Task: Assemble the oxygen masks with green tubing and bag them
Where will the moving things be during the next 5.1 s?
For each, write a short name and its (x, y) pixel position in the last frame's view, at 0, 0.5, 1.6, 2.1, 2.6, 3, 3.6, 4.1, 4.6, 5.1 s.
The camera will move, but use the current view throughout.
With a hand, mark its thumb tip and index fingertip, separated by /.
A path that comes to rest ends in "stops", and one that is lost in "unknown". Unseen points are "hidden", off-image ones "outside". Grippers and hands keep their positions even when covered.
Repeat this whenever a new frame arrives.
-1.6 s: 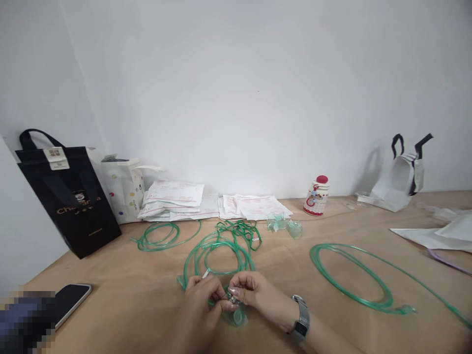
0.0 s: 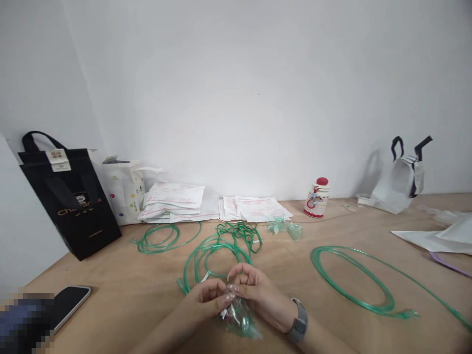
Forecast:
clear green oxygen mask: (239, 316) (235, 320) (232, 306) (225, 294) (227, 303) (229, 304) (229, 302) (229, 299) stops
metal nose clip: (227, 302) (229, 302) (229, 288) (234, 271) (227, 284) (226, 285) (229, 279) (228, 282) stops
left hand: (232, 297)/(231, 303) (233, 302)/(221, 307) (228, 289)/(222, 291) (222, 284)/(217, 264) (224, 284)/(226, 298) (225, 287)/(225, 306) (227, 295)/(218, 291) (231, 304)/(224, 283) (233, 308)/(230, 290) (232, 303)/(228, 288)
right hand: (233, 287)/(232, 277) (230, 294)/(227, 284) (235, 274)/(237, 287) (243, 264)/(246, 279) (234, 279)/(235, 295) (234, 278)/(238, 295) (234, 269)/(237, 288) (234, 272)/(240, 291) (233, 278)/(242, 295) (237, 274)/(241, 294)

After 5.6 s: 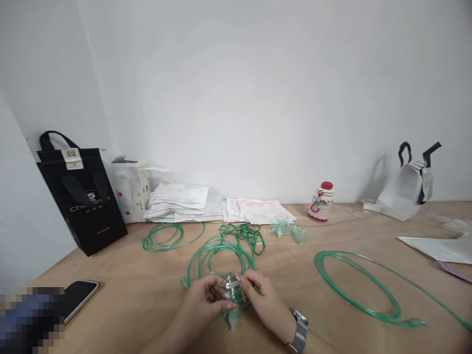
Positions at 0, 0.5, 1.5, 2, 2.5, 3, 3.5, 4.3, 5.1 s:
clear green oxygen mask: (232, 296) (231, 299) (230, 297) (234, 300) (234, 300) (234, 301) (232, 300) (233, 301) (234, 307)
left hand: (238, 306)/(229, 294) (236, 310)/(226, 299) (229, 281)/(224, 294) (229, 282)/(224, 294) (230, 284)/(218, 296) (230, 285)/(228, 296) (231, 289)/(220, 296) (233, 289)/(216, 295) (234, 294)/(223, 304)
right hand: (237, 275)/(246, 295) (237, 278)/(244, 299) (240, 269)/(237, 286) (243, 274)/(237, 283) (243, 276)/(237, 291) (243, 281)/(241, 294) stops

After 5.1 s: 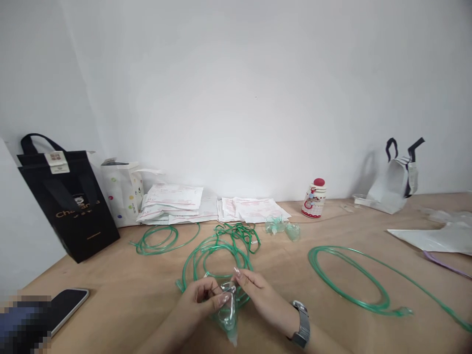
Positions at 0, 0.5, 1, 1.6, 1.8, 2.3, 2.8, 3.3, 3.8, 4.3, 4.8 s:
clear green oxygen mask: (227, 307) (227, 310) (233, 318) (232, 309) (232, 307) (227, 304) (229, 311) (231, 310) (236, 318) (234, 312) (235, 312)
metal nose clip: (229, 289) (229, 293) (231, 299) (229, 292) (229, 291) (228, 291) (228, 297) (228, 297) (231, 299) (229, 293) (228, 292)
left hand: (228, 293)/(217, 304) (229, 297)/(216, 306) (234, 301)/(221, 309) (228, 295)/(219, 303) (228, 295)/(221, 304) (228, 294)/(217, 302) (229, 304)/(219, 310) (229, 299)/(215, 306) (232, 307)/(221, 313) (230, 298)/(224, 305) (228, 292)/(227, 305)
right hand: (235, 271)/(235, 290) (229, 282)/(235, 296) (232, 286)/(238, 296) (231, 276)/(234, 292) (233, 275)/(235, 290) (233, 276)/(235, 295) (229, 291)/(236, 294) (232, 286)/(237, 292) (236, 297)/(239, 295) (234, 278)/(234, 291) (232, 277)/(233, 293)

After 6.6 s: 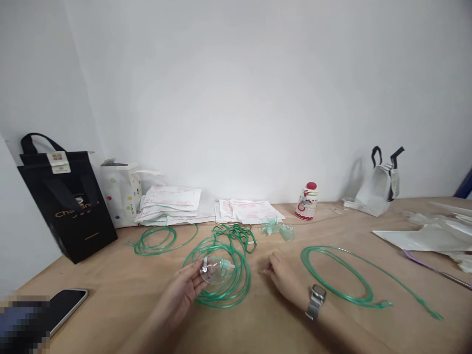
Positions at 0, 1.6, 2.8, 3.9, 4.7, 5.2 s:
clear green oxygen mask: (215, 269) (202, 264) stops
metal nose clip: (204, 267) (192, 265) stops
green elastic strap: hidden (252, 282) (256, 278) (244, 288) (247, 300) (249, 306)
left hand: (203, 260)/(209, 259) (222, 282)/(226, 277) (229, 297)/(228, 287) (226, 285)/(222, 281) (233, 301)/(224, 317) (228, 303)/(217, 311)
right hand: (269, 267)/(268, 270) (218, 305)/(216, 312) (215, 320)/(215, 330) (227, 269)/(221, 283) (269, 236)/(269, 241) (281, 228)/(279, 230)

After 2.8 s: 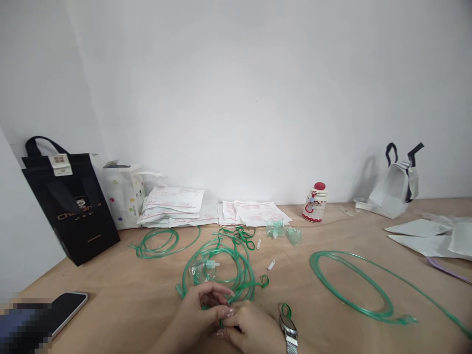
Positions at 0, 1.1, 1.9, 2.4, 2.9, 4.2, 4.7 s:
clear green oxygen mask: (204, 269) (204, 269) (204, 269) (204, 269) (206, 269) (211, 265) (227, 284)
metal nose clip: (194, 270) (194, 270) (194, 270) (194, 270) hidden (201, 266) (214, 287)
green elastic strap: (261, 286) (248, 298) (251, 310) (254, 317) (261, 317) (258, 330) (259, 340)
left hand: (231, 307)/(231, 296) (228, 294)/(225, 289) (236, 312)/(226, 329) (231, 314)/(218, 322) (203, 260)/(197, 271) (206, 270)/(208, 262) (218, 287)/(217, 282)
right hand: (217, 332)/(217, 343) (229, 277)/(223, 291) (274, 240)/(275, 246) (288, 232)/(285, 234) (252, 253)/(251, 250) (240, 265)/(244, 273) (241, 275)/(241, 275)

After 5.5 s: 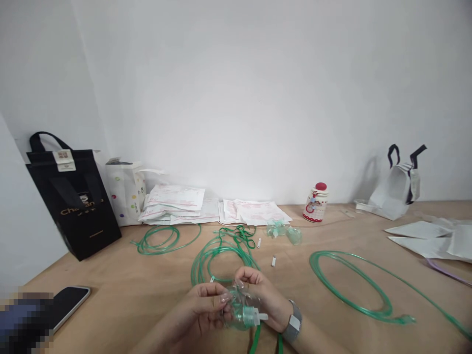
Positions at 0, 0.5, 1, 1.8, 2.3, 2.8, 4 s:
clear green oxygen mask: (240, 308) (237, 304) (237, 304) (239, 312) (238, 294) (231, 308) (231, 311)
left hand: (229, 296)/(227, 298) (226, 291)/(226, 293) (228, 294)/(227, 295) (228, 299)/(224, 303) (225, 285)/(228, 287) (223, 284)/(225, 287) (224, 286)/(222, 295)
right hand: (235, 285)/(239, 286) (235, 286)/(238, 285) (236, 284)/(239, 285) (238, 286)/(241, 291) (237, 275)/(237, 280) (234, 286)/(235, 289) (231, 279)/(229, 292)

